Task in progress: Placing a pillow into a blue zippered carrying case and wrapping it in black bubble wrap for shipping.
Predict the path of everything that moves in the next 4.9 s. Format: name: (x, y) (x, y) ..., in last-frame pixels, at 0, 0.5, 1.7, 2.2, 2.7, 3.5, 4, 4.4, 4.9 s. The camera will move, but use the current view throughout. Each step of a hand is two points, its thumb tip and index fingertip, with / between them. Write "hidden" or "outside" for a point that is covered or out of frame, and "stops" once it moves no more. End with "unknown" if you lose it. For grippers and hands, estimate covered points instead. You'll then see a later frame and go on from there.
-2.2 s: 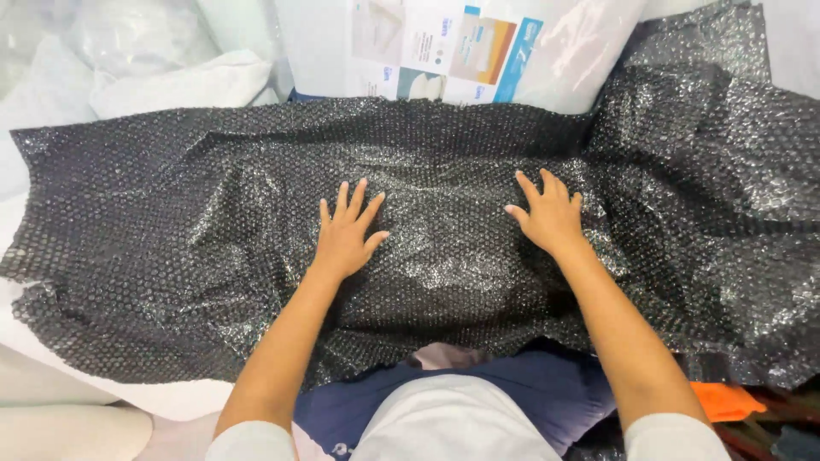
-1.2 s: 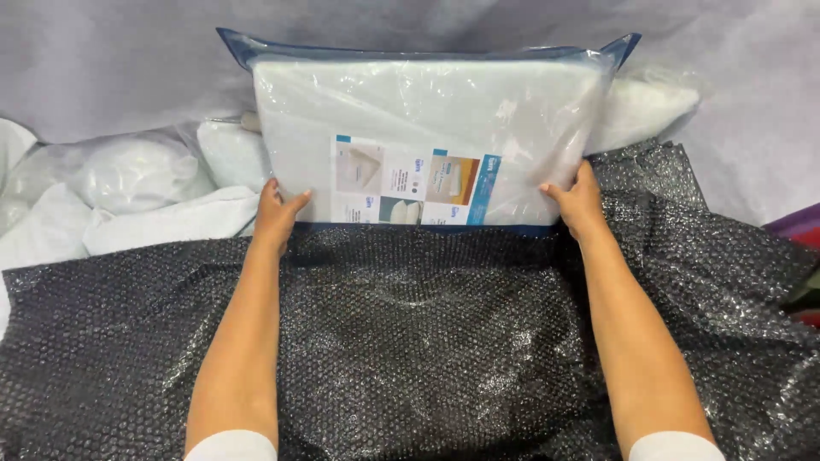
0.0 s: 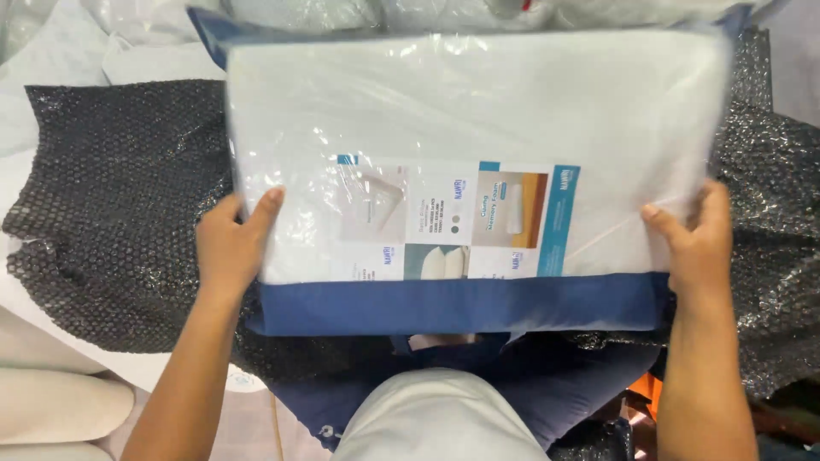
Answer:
white pillow in clear and blue carrying case: (468, 179) (451, 225) (444, 236) (449, 238) (349, 187) stops
black bubble wrap sheet: (160, 211) (160, 211) (160, 211) (223, 214) (234, 237) (638, 219) (502, 260) (485, 262) (510, 265)
left hand: (274, 198)/(265, 217) (305, 212)/(284, 221) (295, 218)/(274, 212) (291, 216)/(278, 209) (376, 234)/(380, 212) (607, 254)/(572, 201) (473, 166)/(476, 178) (459, 166)/(460, 160) (551, 194)/(541, 151)
right hand: (653, 215)/(682, 177) (593, 222)/(618, 207) (658, 240)/(685, 226) outside (692, 253)/(708, 235) (617, 321)/(626, 308) (593, 367)/(605, 337) (602, 359)/(633, 342) (584, 290)/(625, 260)

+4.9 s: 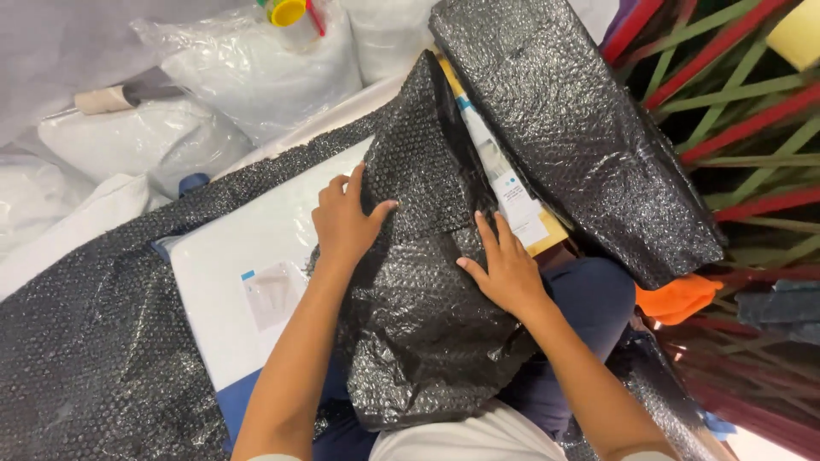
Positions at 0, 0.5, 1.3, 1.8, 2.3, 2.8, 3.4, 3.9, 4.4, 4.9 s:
black bubble wrap sheet: (416, 262) (409, 270) (408, 262) (393, 250) (384, 233) (394, 208) (217, 363) (206, 370) (211, 371) (356, 255)
left hand: (387, 200)/(358, 171) (312, 182)/(317, 186) (300, 199)/(285, 192) (288, 249)/(241, 213) (327, 313)/(294, 274) (270, 365)/(238, 338) outside outside outside (274, 448)/(280, 416)
right hand: (462, 258)/(481, 212) (518, 292)/(549, 266) (423, 190)/(440, 150) (339, 183)/(333, 147) (329, 250)/(319, 206) (335, 363)/(305, 318) (307, 386)/(274, 359) (274, 389)/(243, 360) (292, 380)/(251, 359) (246, 291)/(234, 301)

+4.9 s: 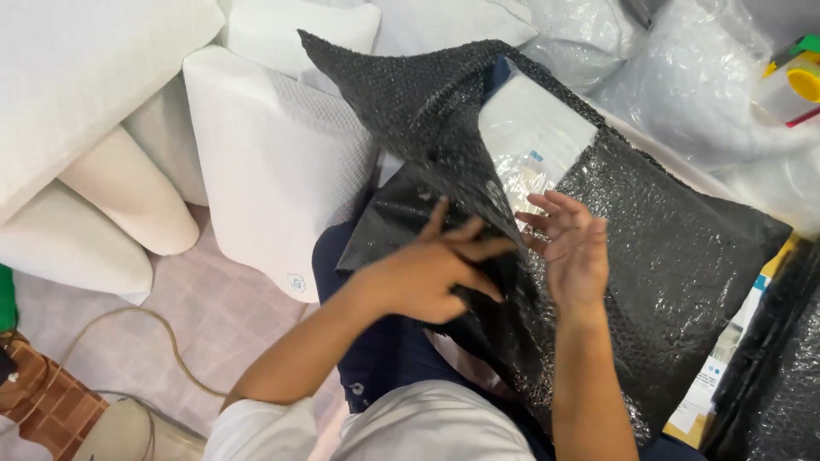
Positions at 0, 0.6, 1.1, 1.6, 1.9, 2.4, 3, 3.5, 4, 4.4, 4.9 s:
black bubble wrap sheet: (564, 262) (563, 248) (574, 252) (581, 249) (577, 242) (556, 242) (556, 245) (549, 253) (555, 251) (574, 264) (577, 255)
left hand: (461, 303)/(488, 295) (412, 110)/(377, 98) (661, 29)/(663, 16) (652, 109)/(661, 93) (546, 176)/(558, 132) (538, 252)/(550, 210) (538, 264)/(555, 221) (551, 253)/(564, 210) (557, 241)/(565, 193) (502, 330)/(532, 304) (452, 202)/(472, 206)
right hand: (604, 223)/(547, 198) (526, 266)/(527, 246) (535, 288)/(537, 269) (548, 310)/(563, 291) (553, 315)/(585, 296) (584, 298)/(608, 268) (615, 298)/(666, 295) (628, 277)/(678, 270) unknown

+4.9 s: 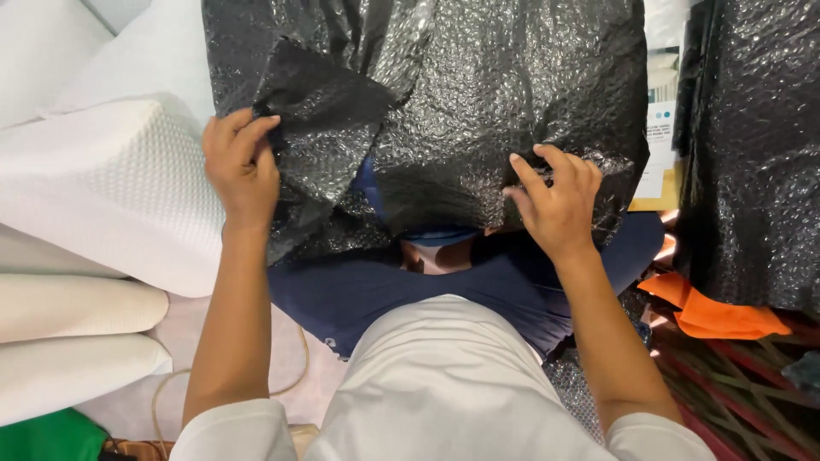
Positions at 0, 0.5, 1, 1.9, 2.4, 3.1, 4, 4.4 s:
white pillow in clear and blue carrying case: (369, 179) (369, 179) (369, 179) (433, 124) (430, 118) (444, 129) stops
black bubble wrap sheet: (436, 83) (432, 47) (445, 40) (419, 28) (421, 44) stops
left hand: (266, 131)/(282, 121) (401, 222)/(403, 191) (383, 200)/(385, 199) (316, 139)/(320, 129) (418, 205)/(419, 152) (407, 158)/(412, 157) (395, 160)/(400, 159) (398, 161)/(404, 163)
right hand: (511, 178)/(517, 160) (715, 68)/(711, 54) (529, 191)/(536, 178) (471, 111)/(484, 88) (466, 106)/(470, 85) (498, 214)/(508, 203) (467, 163)/(470, 142) (482, 196)/(490, 180)

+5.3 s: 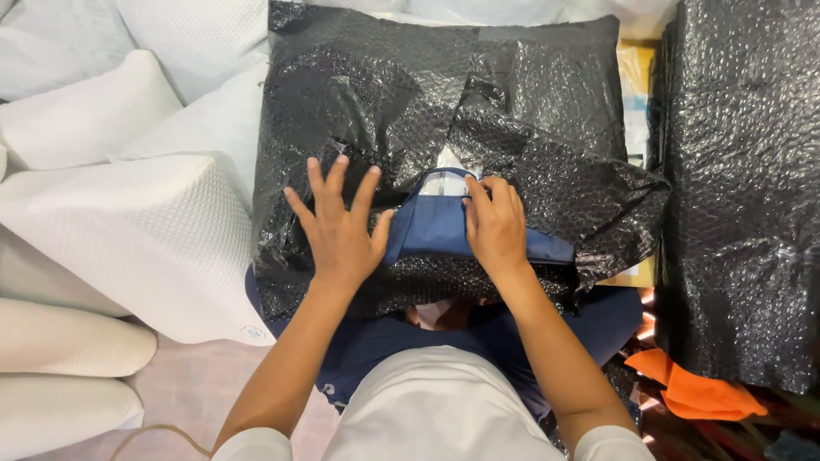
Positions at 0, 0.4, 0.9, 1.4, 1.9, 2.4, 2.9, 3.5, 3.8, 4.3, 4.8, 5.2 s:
white pillow in clear and blue carrying case: (442, 211) (436, 219) (463, 224) (463, 224) hidden hidden hidden hidden hidden hidden hidden hidden
black bubble wrap sheet: (442, 141) (446, 154) (442, 157) (440, 158) (447, 175) (447, 171) (445, 187) (442, 169) (443, 166) (446, 156) (441, 164) (449, 166)
left hand: (385, 210)/(378, 171) (353, 212)/(357, 197) (426, 273)/(419, 233) (406, 254)/(417, 236) (374, 283)/(387, 274) (449, 304)/(457, 293) (395, 294)/(387, 242) (354, 242)/(338, 208) (315, 233)/(281, 219) (315, 222)/(277, 192) (333, 265)/(330, 268) (325, 253)/(320, 255)
right hand: (466, 199)/(467, 179) (449, 188)/(460, 178) (509, 212)/(525, 194) (578, 237)/(574, 242) (440, 330)/(443, 327) (434, 310)/(433, 304) (489, 286)/(513, 249) (523, 263)/(552, 236) (552, 260)/(608, 228) (556, 243)/(623, 210) (504, 271)/(504, 283) (506, 279)/(508, 295)

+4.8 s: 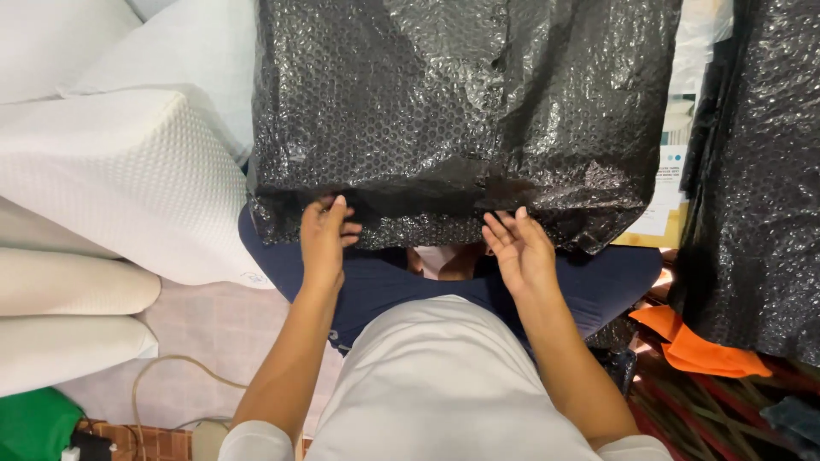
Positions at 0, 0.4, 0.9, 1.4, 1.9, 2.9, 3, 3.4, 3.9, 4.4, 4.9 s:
black bubble wrap sheet: (461, 83) (471, 87) (468, 65) (460, 79) (453, 54) (462, 36) (461, 40) (456, 49) (459, 66) (453, 72) (466, 61)
left hand: (337, 201)/(334, 204) (328, 188)/(323, 190) (330, 192)/(302, 191) (281, 64)/(247, 47) outside outside outside outside outside outside (319, 135)/(309, 88)
right hand: (524, 211)/(523, 224) (526, 220)/(527, 237) (581, 203)/(570, 230) (639, 82)/(668, 62) outside outside outside outside outside outside (549, 143)/(577, 100)

